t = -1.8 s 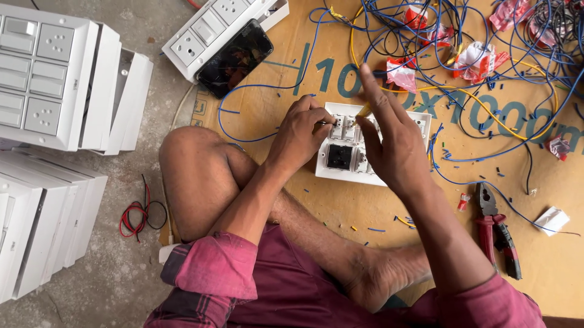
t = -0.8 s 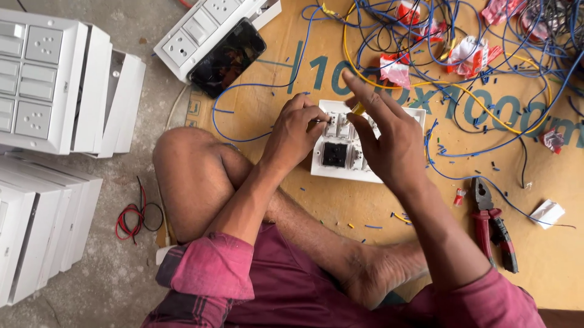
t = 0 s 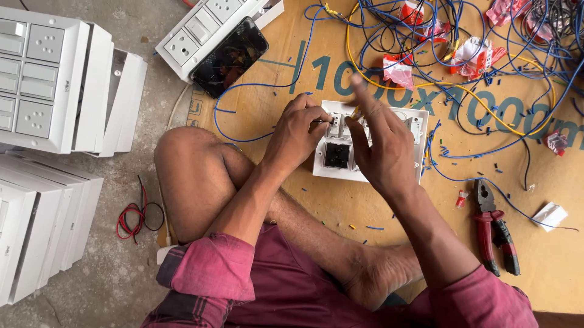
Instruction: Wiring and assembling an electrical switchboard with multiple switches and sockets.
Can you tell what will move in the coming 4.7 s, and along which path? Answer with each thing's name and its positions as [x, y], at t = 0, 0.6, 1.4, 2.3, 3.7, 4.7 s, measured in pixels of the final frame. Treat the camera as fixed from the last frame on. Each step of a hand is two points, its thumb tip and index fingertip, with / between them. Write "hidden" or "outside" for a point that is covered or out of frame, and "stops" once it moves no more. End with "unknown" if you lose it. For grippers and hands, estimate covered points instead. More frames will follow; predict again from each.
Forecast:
yellow screwdriver: [356, 113] [354, 110] [355, 112] [369, 110] [339, 114] [333, 117]
left hand: [327, 129]/[327, 119] [328, 127]/[325, 120] [326, 129]/[324, 120] [325, 129]/[324, 121] [324, 127]/[318, 123] [318, 128]/[313, 122]
right hand: [347, 123]/[361, 75] [342, 116]/[342, 79] [345, 116]/[349, 94] [346, 118]/[379, 88] [333, 121]/[325, 87] [322, 122]/[317, 89]

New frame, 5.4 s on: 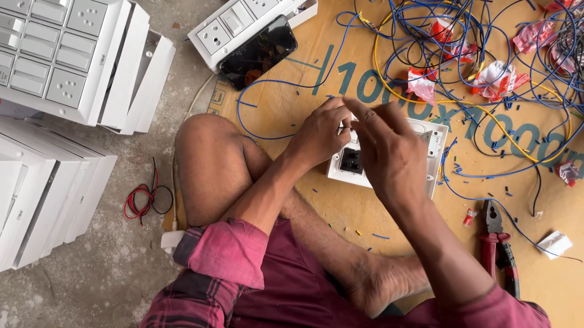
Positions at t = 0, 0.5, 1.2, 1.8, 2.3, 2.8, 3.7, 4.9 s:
yellow screwdriver: hidden hidden [366, 121] [363, 120] [364, 119] [362, 116] [368, 118] [355, 208]
open white switchboard: [381, 152] [382, 153] [383, 156] [385, 160] [381, 157] [381, 157] [383, 155] [395, 155]
blue wire: [237, 106] [238, 108] [239, 106] [238, 106] [238, 106] [238, 105] [239, 105] [247, 93]
left hand: [345, 130]/[340, 126] [344, 131]/[341, 127] [347, 132]/[343, 127] [346, 132]/[346, 119] [348, 132]/[343, 126] [348, 132]/[343, 126] [349, 133]/[343, 126] [330, 129]/[326, 119]
right hand: [356, 131]/[348, 95] [354, 123]/[353, 91] [367, 124]/[347, 90] [363, 127]/[352, 111] [356, 129]/[355, 105] [360, 124]/[356, 100] [361, 126]/[366, 99] [362, 222]/[358, 203]

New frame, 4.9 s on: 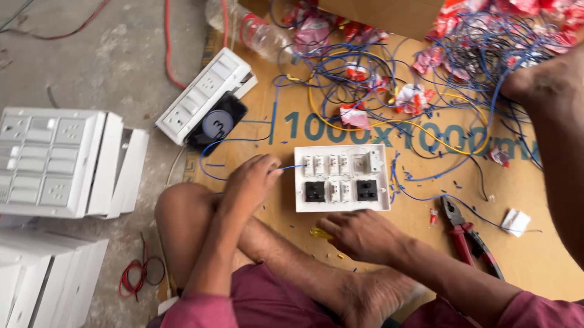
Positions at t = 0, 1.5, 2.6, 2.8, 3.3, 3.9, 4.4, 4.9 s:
yellow screwdriver: [321, 233] [350, 251] stops
red-handled pliers: [462, 231] [462, 231] [462, 231] [462, 231] [463, 230] [443, 215] [373, 218] [369, 215]
blue wire: [203, 159] [361, 190] [361, 195] [360, 194] [357, 189] [354, 181] [350, 192] [348, 193]
left hand: [281, 170]/[276, 162] [337, 202]/[336, 195] [355, 204]/[352, 198] [351, 202]/[349, 199] [349, 198]/[344, 196] [348, 189]/[344, 189] [354, 192]/[348, 191] [354, 192]/[347, 192]
right hand: [332, 244]/[323, 228] [383, 175]/[399, 168] [361, 204]/[362, 195] [394, 199]/[402, 183] [452, 233]/[471, 217] [427, 232]/[419, 223] [366, 236]/[363, 221] [364, 234]/[365, 219]

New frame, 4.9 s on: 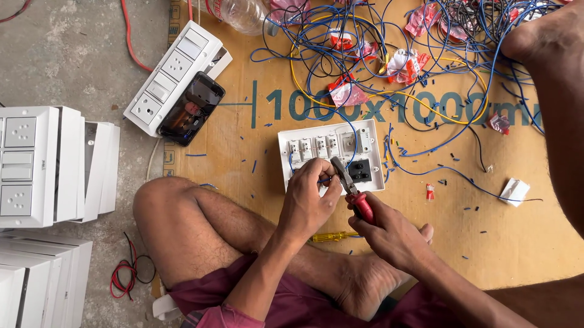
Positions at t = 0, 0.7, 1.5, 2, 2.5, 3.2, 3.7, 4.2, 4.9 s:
red-handled pliers: [357, 199] [364, 189] [360, 184] [358, 179] [351, 174] [346, 171] [351, 171] [350, 170] [341, 165]
blue wire: [332, 177] [331, 172] [327, 169] [330, 163] [325, 160] [320, 155] [322, 159] [321, 154] [314, 152]
left hand: [338, 176]/[331, 176] [341, 171]/[334, 169] [338, 168]/[331, 164] [335, 166]/[328, 161] [330, 157]/[323, 158] [321, 152]/[317, 157] [323, 156]/[318, 157] [323, 153]/[322, 158] [316, 153]/[318, 159]
right hand: [352, 219]/[353, 202] [353, 200]/[360, 196] [350, 196]/[356, 189] [353, 192]/[362, 193] [344, 186]/[351, 181] [341, 182]/[350, 180] [348, 183]/[358, 178] [347, 182]/[355, 178] [337, 179]/[349, 174]

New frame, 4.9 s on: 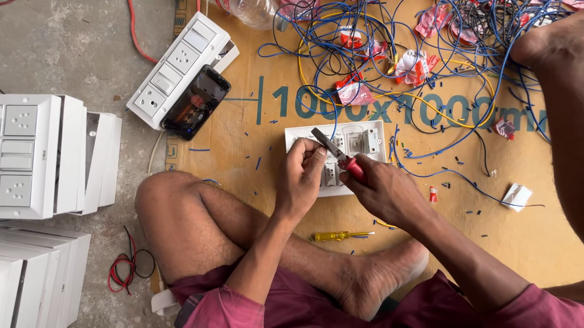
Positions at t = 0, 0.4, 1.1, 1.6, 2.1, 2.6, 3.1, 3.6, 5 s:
red-handled pliers: [349, 164] [353, 161] [455, 146] [459, 144] [425, 154] [432, 149] stops
blue wire: [320, 149] [311, 149] [299, 175] [299, 175] [291, 173] [336, 173] stops
left hand: [324, 151]/[325, 157] [319, 148]/[320, 155] [228, 88]/[190, 64] [228, 85]/[188, 57] [286, 189]/[292, 177] [334, 179]/[336, 171] [331, 179]/[330, 173] [329, 178]/[326, 174] [330, 177]/[328, 169]
right hand: [344, 178]/[355, 173] [345, 174]/[357, 171] [440, 149]/[437, 159] [442, 148]/[438, 156] [409, 152]/[423, 139] [416, 118]/[414, 108] [357, 173]/[359, 166] [350, 175]/[357, 172] [376, 165]/[374, 157]

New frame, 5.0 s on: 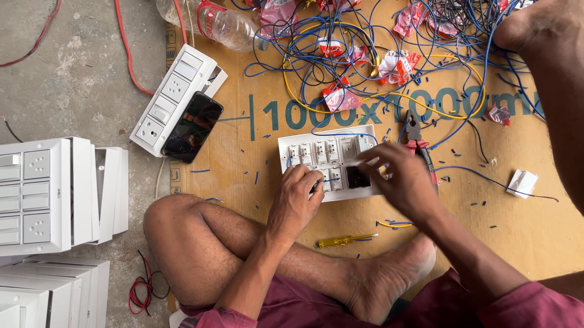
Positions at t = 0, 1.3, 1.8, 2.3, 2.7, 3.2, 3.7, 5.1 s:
red-handled pliers: [417, 147] [386, 160] [347, 187] [346, 187] [342, 187] [341, 181] [325, 168] [422, 99]
blue wire: [327, 180] [315, 161] [322, 163] [327, 162] [325, 163] [324, 160] [301, 155] [287, 157]
left hand: [323, 185]/[321, 177] [315, 167]/[315, 170] [319, 165]/[318, 169] [322, 171]/[318, 173] [318, 174]/[316, 178] [314, 174]/[315, 174] [296, 150]/[305, 160] [299, 154]/[282, 169]
right hand: [364, 169]/[361, 161] [381, 190]/[380, 183] [354, 220]/[359, 205] [355, 219]/[360, 203] [353, 220]/[360, 207] [352, 215]/[364, 206] [342, 197]/[347, 180] [410, 122]/[415, 117]

